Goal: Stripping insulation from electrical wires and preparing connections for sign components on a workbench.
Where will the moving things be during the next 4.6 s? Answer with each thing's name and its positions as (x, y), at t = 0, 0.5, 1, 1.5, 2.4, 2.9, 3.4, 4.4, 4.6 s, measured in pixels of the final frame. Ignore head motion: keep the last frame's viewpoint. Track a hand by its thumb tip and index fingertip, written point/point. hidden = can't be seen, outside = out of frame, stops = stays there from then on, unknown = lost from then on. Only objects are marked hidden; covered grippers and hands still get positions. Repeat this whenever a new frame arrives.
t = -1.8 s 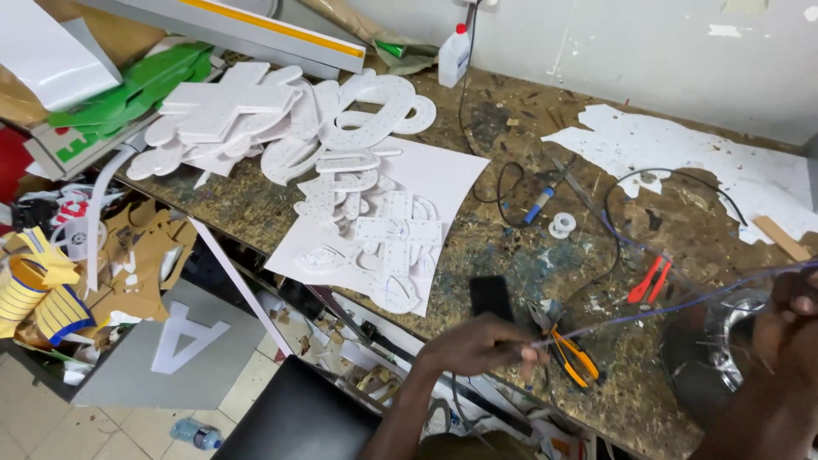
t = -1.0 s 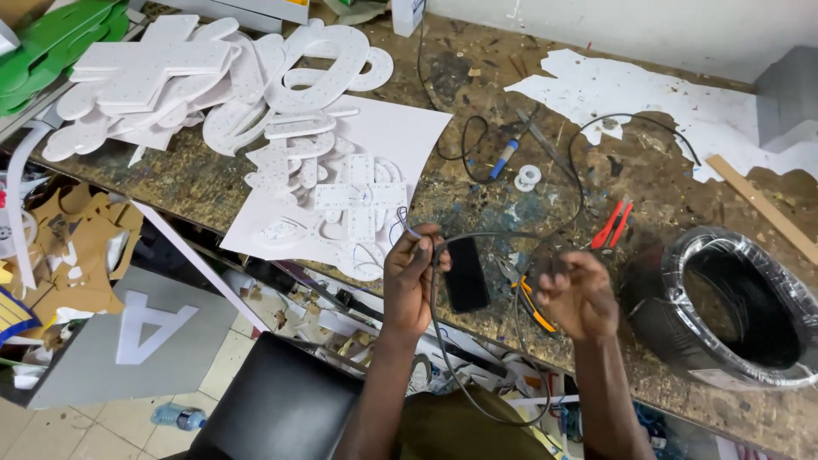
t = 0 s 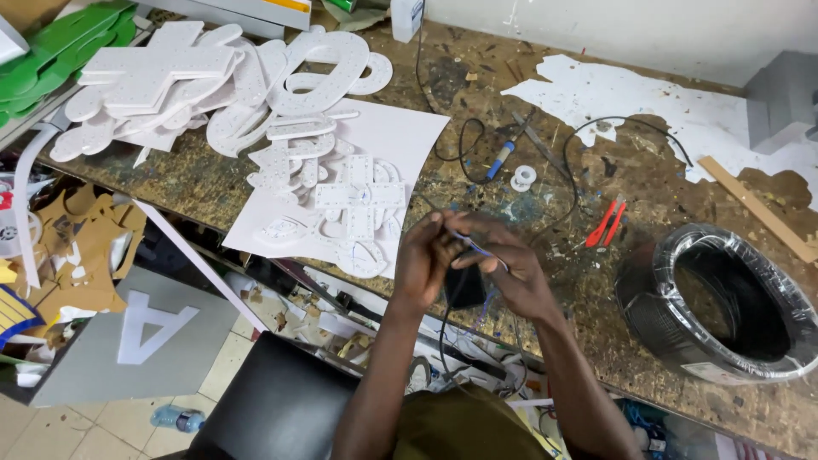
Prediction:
black cable with blue inner wires: (460, 243) (441, 177) (413, 220) (481, 200) (579, 297) (639, 311) (508, 329) outside outside
left hand: (437, 218)/(451, 219) (424, 143)/(434, 142) (273, 85)/(285, 86) (284, 118)/(290, 119) (562, 302)/(549, 310) (536, 272)/(530, 282) (554, 345)/(559, 341) (234, 298)/(240, 298) (70, 363)/(88, 363)
right hand: (476, 263)/(456, 269) (481, 140)/(471, 180) (597, 314)/(591, 359) outside/(782, 336) (739, 324)/(667, 338) outside (557, 402)/(565, 339) outside outside

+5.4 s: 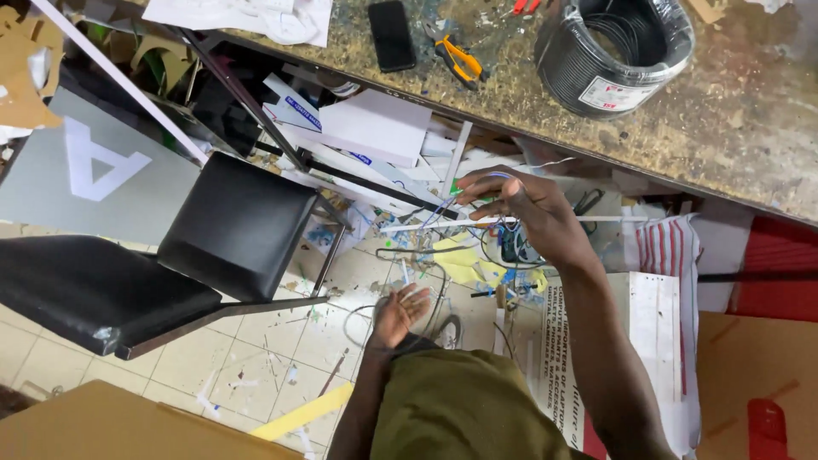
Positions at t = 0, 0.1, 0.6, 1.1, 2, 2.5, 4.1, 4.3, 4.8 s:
black cable with blue inner wires: (441, 230) (440, 236) (440, 200) (405, 191) (376, 98) (282, 189) (430, 177) (403, 183) (323, 185)
left hand: (408, 290)/(425, 287) (409, 295)/(414, 297) (454, 213)/(464, 196) (392, 169)/(404, 177) (361, 42)/(375, 40) (35, 45)/(45, 41) (310, 171)/(299, 177) (287, 211)/(284, 181) (294, 173)/(311, 194)
right hand: (508, 181)/(468, 197) (515, 179)/(473, 192) (502, 152)/(455, 170) (525, 189)/(538, 171) (378, 40)/(362, 87) (527, 289)/(518, 308) unknown

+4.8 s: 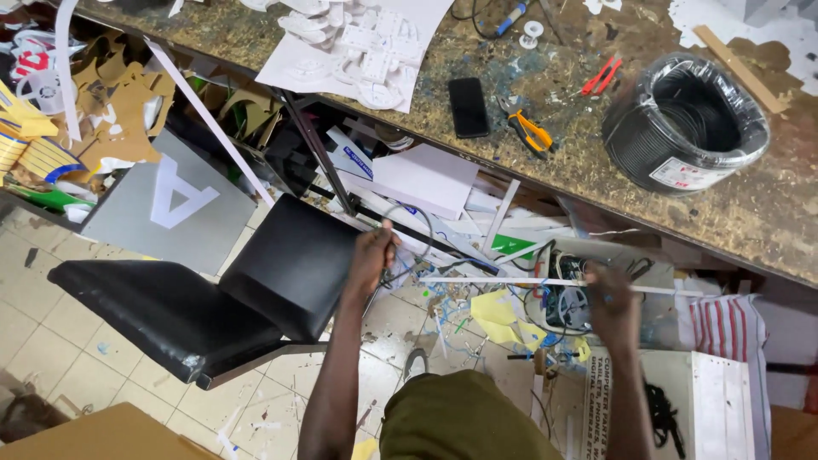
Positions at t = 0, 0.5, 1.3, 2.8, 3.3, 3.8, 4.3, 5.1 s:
black cable with blue inner wires: (412, 236) (450, 263) (394, 240) (496, 270) (502, 258) (448, 264) (434, 280) (430, 258)
left hand: (386, 223)/(399, 244) (443, 243)/(459, 257) (363, 167)/(367, 173) (498, 314)/(506, 299) (408, 237)/(408, 247) (433, 262)/(437, 251) (435, 248)/(440, 279) (384, 190)/(398, 199)
right hand: (586, 280)/(589, 277) (470, 297)/(459, 295) (451, 250)/(445, 283) (523, 259)/(495, 235) (713, 272)/(686, 293) (465, 287)/(455, 269) (431, 311)/(437, 287) (412, 194)/(401, 226)

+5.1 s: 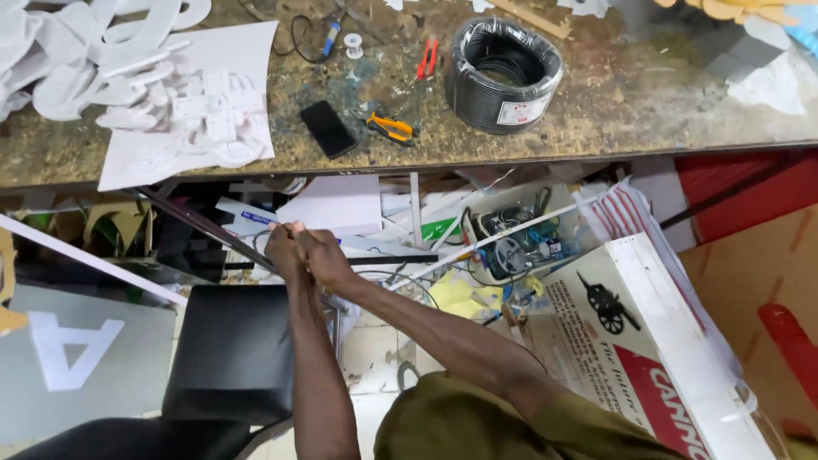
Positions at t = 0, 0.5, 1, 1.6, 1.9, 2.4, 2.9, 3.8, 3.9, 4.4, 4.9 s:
black cable with blue inner wires: (345, 281) (298, 345) (415, 258) (430, 237) (385, 245) (444, 218) (403, 279) (387, 252) (387, 243) (319, 215) (270, 322)
left hand: (275, 241)/(293, 243) (66, 288)/(88, 289) (407, 272)/(427, 271) (372, 238)/(374, 221) (267, 218)/(284, 223) (342, 289)/(355, 278) (394, 284)/(402, 293) (367, 253)/(381, 245) (357, 255)/(370, 246) (276, 216)/(286, 211) (58, 298)/(45, 297)
right hand: (294, 232)/(298, 265) (459, 378)/(466, 404) (418, 240)/(397, 225) (522, 270)/(509, 284) (543, 309)/(544, 319) (616, 127)/(617, 149) (452, 244)/(455, 246) (409, 219)/(394, 222) (405, 220)/(395, 226) (311, 215)/(302, 231) (428, 321)/(436, 339)

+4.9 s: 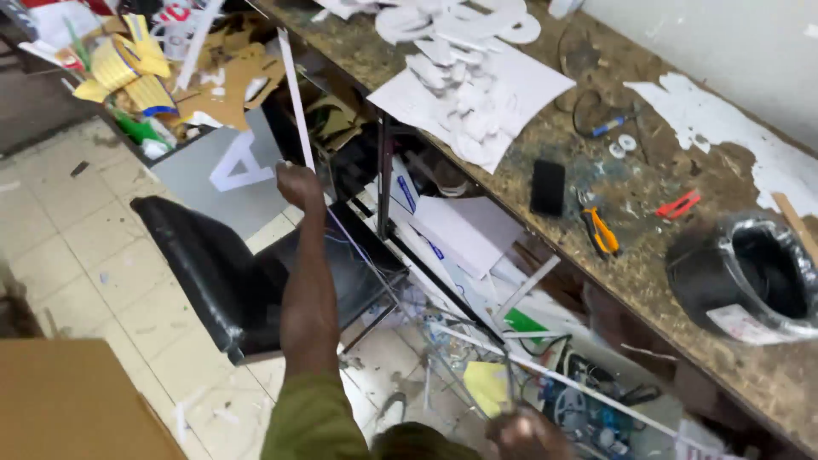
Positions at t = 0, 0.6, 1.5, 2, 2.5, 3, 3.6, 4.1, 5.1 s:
black cable with blue inner wires: (390, 294) (556, 336) (530, 292) (449, 304) (473, 339) (451, 291) (424, 281) (486, 338) (428, 320)
left hand: (287, 169)/(281, 161) (481, 310)/(517, 303) (490, 261)/(502, 266) (381, 218)/(375, 219) (387, 215)/(379, 211) (419, 186)/(431, 188) (387, 222)/(408, 211) (470, 307)/(481, 296) (392, 287)/(398, 284)
right hand: (507, 405)/(504, 428) (652, 329)/(635, 322) (510, 300)/(491, 324) (514, 369)/(514, 396) (591, 448)/outside (555, 351)/(574, 333) (446, 311)/(429, 308) (501, 353)/(498, 352) (433, 330)/(431, 358)

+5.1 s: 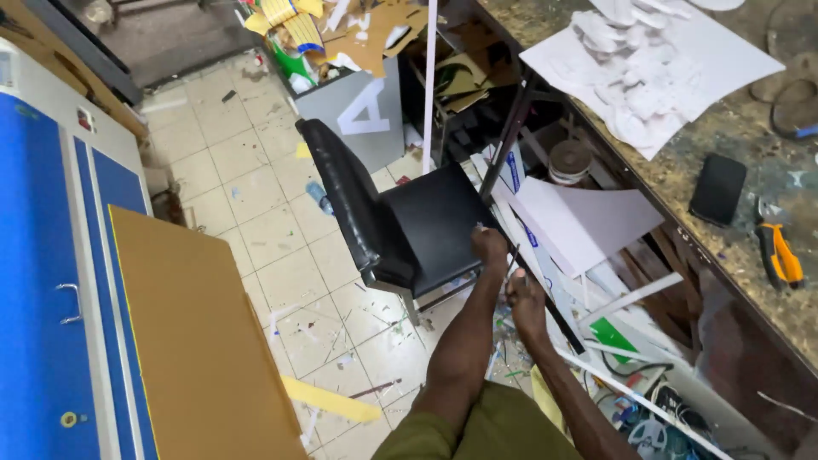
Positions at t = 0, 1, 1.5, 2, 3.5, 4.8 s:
black cable with blue inner wires: (509, 262) (464, 215) (497, 252) (641, 240) (710, 148) (764, 146)
black smartphone: (718, 189) (718, 189) (718, 189) (718, 189) (696, 169) outside
left hand: (478, 223)/(484, 223) (440, 133)/(444, 138) (484, 175)/(497, 175) (578, 189)/(590, 189) (675, 139)/(677, 149) (747, 146)/(750, 157)
right hand: (519, 268)/(508, 292) (579, 312)/(597, 287) (502, 251)/(506, 247) (710, 277)/(711, 278) (713, 149)/(730, 162) outside

